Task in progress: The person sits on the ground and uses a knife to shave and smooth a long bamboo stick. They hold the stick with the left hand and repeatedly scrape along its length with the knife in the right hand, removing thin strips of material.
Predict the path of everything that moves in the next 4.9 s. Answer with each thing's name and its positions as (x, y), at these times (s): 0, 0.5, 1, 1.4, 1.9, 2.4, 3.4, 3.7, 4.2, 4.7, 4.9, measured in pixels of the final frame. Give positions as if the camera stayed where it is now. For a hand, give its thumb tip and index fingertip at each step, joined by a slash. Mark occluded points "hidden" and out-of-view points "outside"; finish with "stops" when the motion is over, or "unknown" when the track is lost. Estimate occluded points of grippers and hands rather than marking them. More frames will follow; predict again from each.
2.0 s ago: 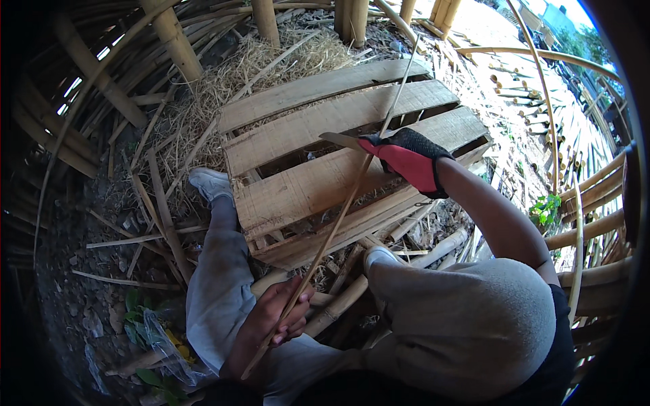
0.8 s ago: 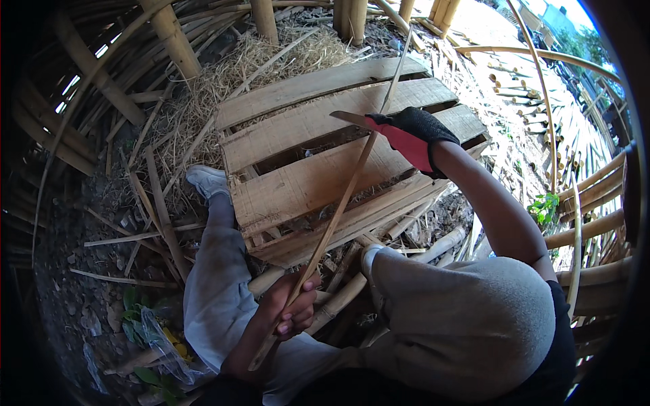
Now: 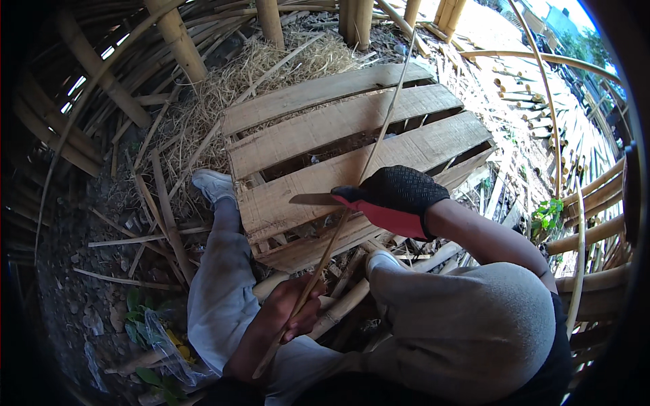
long bamboo strip: (344, 217) (314, 186) (319, 185) (312, 195) (312, 197) (310, 198) (311, 198) (298, 161) (300, 121) (393, 71) (355, 48)
pink-handled knife: (330, 200) (346, 123) (328, 131) (316, 134) (303, 164) (312, 157) (292, 171) (294, 195) (313, 151) (390, 49) (412, 85)
left hand: (305, 274)/(315, 297) (281, 269)/(296, 291) (273, 268)/(289, 291) (268, 266)/(284, 288) (269, 263)/(283, 283) (276, 263)/(284, 278) (285, 262)/(303, 281) (299, 264)/(314, 278) (272, 250)/(282, 251) (241, 241)/(240, 227) (247, 251)/(233, 216)
right hand: (354, 190)/(371, 196) (365, 132)/(367, 136) (341, 131)/(355, 143) (325, 132)/(346, 148) (310, 160)/(335, 164) (328, 157)/(343, 170) (306, 192)/(305, 186) (293, 226)/(316, 215) (316, 192)/(324, 179) (387, 70)/(392, 59) (405, 104)/(409, 88)

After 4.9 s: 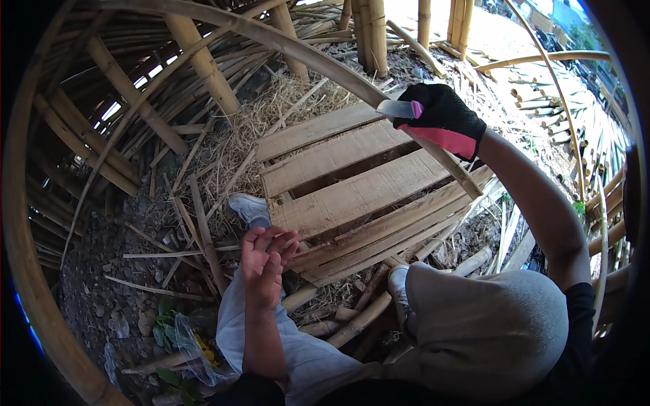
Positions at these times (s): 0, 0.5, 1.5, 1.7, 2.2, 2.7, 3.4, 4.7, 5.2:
long bamboo strip: (355, 84) (311, 253) (280, 229) stops
pink-handled knife: (405, 110) (411, 227) (326, 194) (300, 204) (325, 167) (298, 195) (338, 164) (332, 164) (350, 146)
left hand: (274, 252)/(264, 226) (229, 267)/(245, 258) (200, 300)/(235, 306) (209, 289)/(239, 302) (211, 294)/(240, 311) (211, 280)/(240, 299) (222, 273)/(246, 294) (220, 282)/(245, 302) (213, 271)/(236, 294)
right hand: (401, 126)/(404, 112) (415, 221)/(403, 211) (323, 200)/(330, 192) (315, 217)/(324, 206) (330, 182)/(324, 171) (324, 206)/(312, 194) (337, 167)/(338, 164) (342, 167)/(349, 162) (345, 144)/(367, 156)

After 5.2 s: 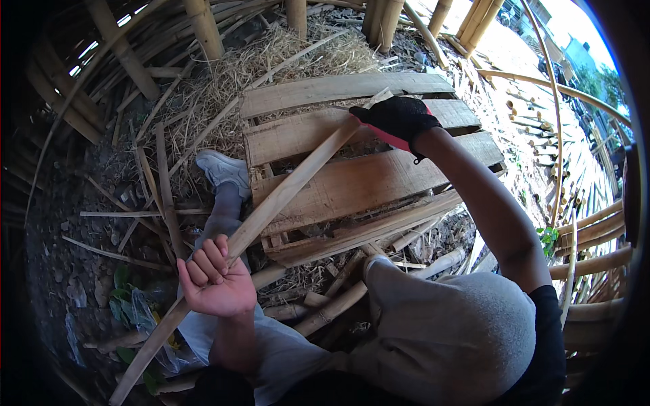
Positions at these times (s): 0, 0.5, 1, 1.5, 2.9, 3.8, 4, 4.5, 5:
long bamboo strip: (269, 208) (277, 212) (299, 252) (296, 225) (260, 219) (259, 222) (259, 222) (267, 223) (275, 231)
pink-handled knife: (355, 120) (328, 130) (335, 203) (316, 192) (259, 208) (271, 187) (286, 154) (307, 136) (269, 231)
left hand: (178, 260)/(205, 289) (177, 278)/(215, 299) (286, 306)/(270, 254) (259, 247)/(270, 269) (243, 240)/(250, 240) (245, 248)/(248, 242) (235, 259)/(247, 247) (249, 251)/(255, 250) (253, 244)/(261, 256)
right hand: (353, 117)/(371, 135) (342, 141)/(360, 143) (349, 209)/(357, 184) (337, 195)/(345, 178) (281, 217)/(289, 204) (291, 198)/(306, 184) (299, 166)/(313, 158) (319, 148)/(333, 144) (298, 215)/(313, 200)

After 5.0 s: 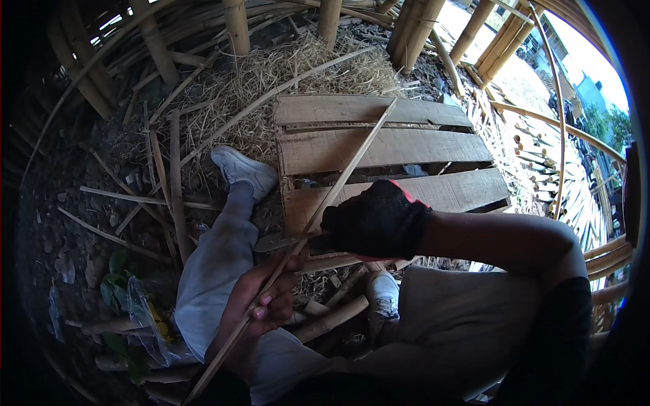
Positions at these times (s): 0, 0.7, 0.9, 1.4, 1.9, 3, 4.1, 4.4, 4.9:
long bamboo strip: (303, 242) (303, 239) (294, 241) (280, 238) (282, 232) (290, 237) (302, 238) (299, 233) (292, 237)
pink-handled knife: (295, 241) (298, 235) (293, 227) (294, 206) (318, 160) (310, 197) (337, 173) (326, 203) (294, 227)
left hand: (278, 251)/(287, 264) (276, 258)/(286, 271) (265, 255)/(280, 267) (254, 254)/(271, 267) (263, 252)/(269, 257) (260, 256)/(291, 257) (270, 257)/(297, 262) (278, 253)/(298, 246) (268, 265)/(287, 257)
right hand: (326, 228)/(340, 215) (325, 249)/(338, 230) (320, 228)/(333, 217) (310, 194)/(324, 191) (332, 143)/(352, 180) (330, 207)/(322, 193) (361, 172)/(354, 171) (341, 216)/(349, 203) (326, 217)/(328, 213)

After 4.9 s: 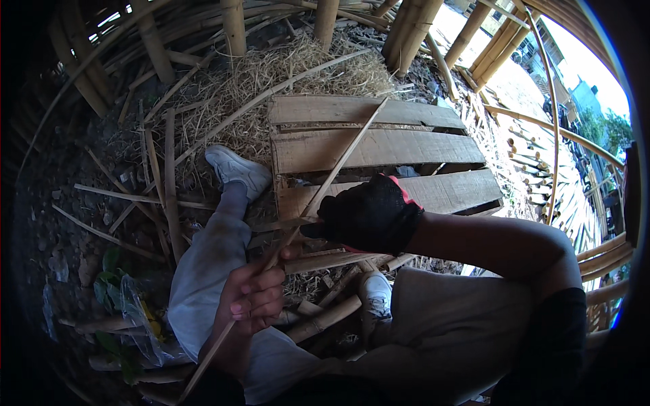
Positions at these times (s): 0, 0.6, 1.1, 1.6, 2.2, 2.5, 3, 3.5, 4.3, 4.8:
long bamboo strip: (290, 233) (294, 230) (294, 227) (307, 232) (303, 228) (306, 228) (284, 209) (246, 190) (253, 199) (256, 196)
pink-handled knife: (292, 224) (324, 174) (329, 171) (351, 165) (341, 170) (340, 173) (352, 151) (363, 130) (378, 122) (402, 88)
left hand: (266, 261)/(286, 253) (271, 256)/(285, 248) (269, 254)/(276, 250) (275, 251)/(294, 264) (265, 249)/(286, 265) (269, 248)/(288, 264) (241, 255)/(253, 259) (209, 241)/(217, 245) (217, 239)/(229, 243) (221, 235)/(233, 239)
right hand: (325, 215)/(326, 211) (343, 183)/(344, 181) (351, 176)/(346, 166) (373, 170)/(371, 165) (365, 177)/(357, 173) (362, 174)/(365, 168) (427, 111)/(424, 96) (395, 150)/(373, 131) (416, 142)/(392, 121) (409, 100)/(407, 97)

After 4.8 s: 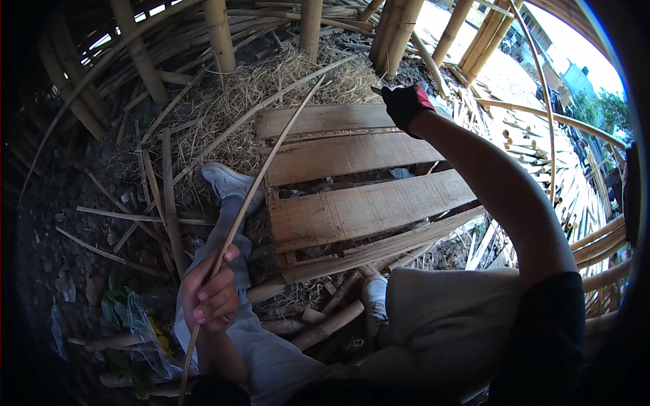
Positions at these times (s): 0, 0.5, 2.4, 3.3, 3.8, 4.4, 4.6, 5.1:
long bamboo strip: (242, 213) (234, 209) (278, 230) (273, 237) stops
pink-handled knife: (379, 91) (356, 96) (303, 146) (313, 143) (286, 183) (291, 164) (274, 193) (272, 202)
left hand: (212, 253)/(223, 255) (205, 255)/(215, 256) (250, 266)/(254, 270) (247, 271)/(254, 269) (252, 265)/(253, 267) (256, 260)/(257, 263) (254, 263)/(255, 267) (256, 266)/(257, 266)
right hand: (387, 102)/(385, 99) (369, 107)/(362, 95) (306, 143)/(329, 158) (315, 139)/(329, 157) (300, 167)/(321, 185) (301, 159)/(317, 181) (292, 188)/(311, 198) (285, 203)/(304, 218)

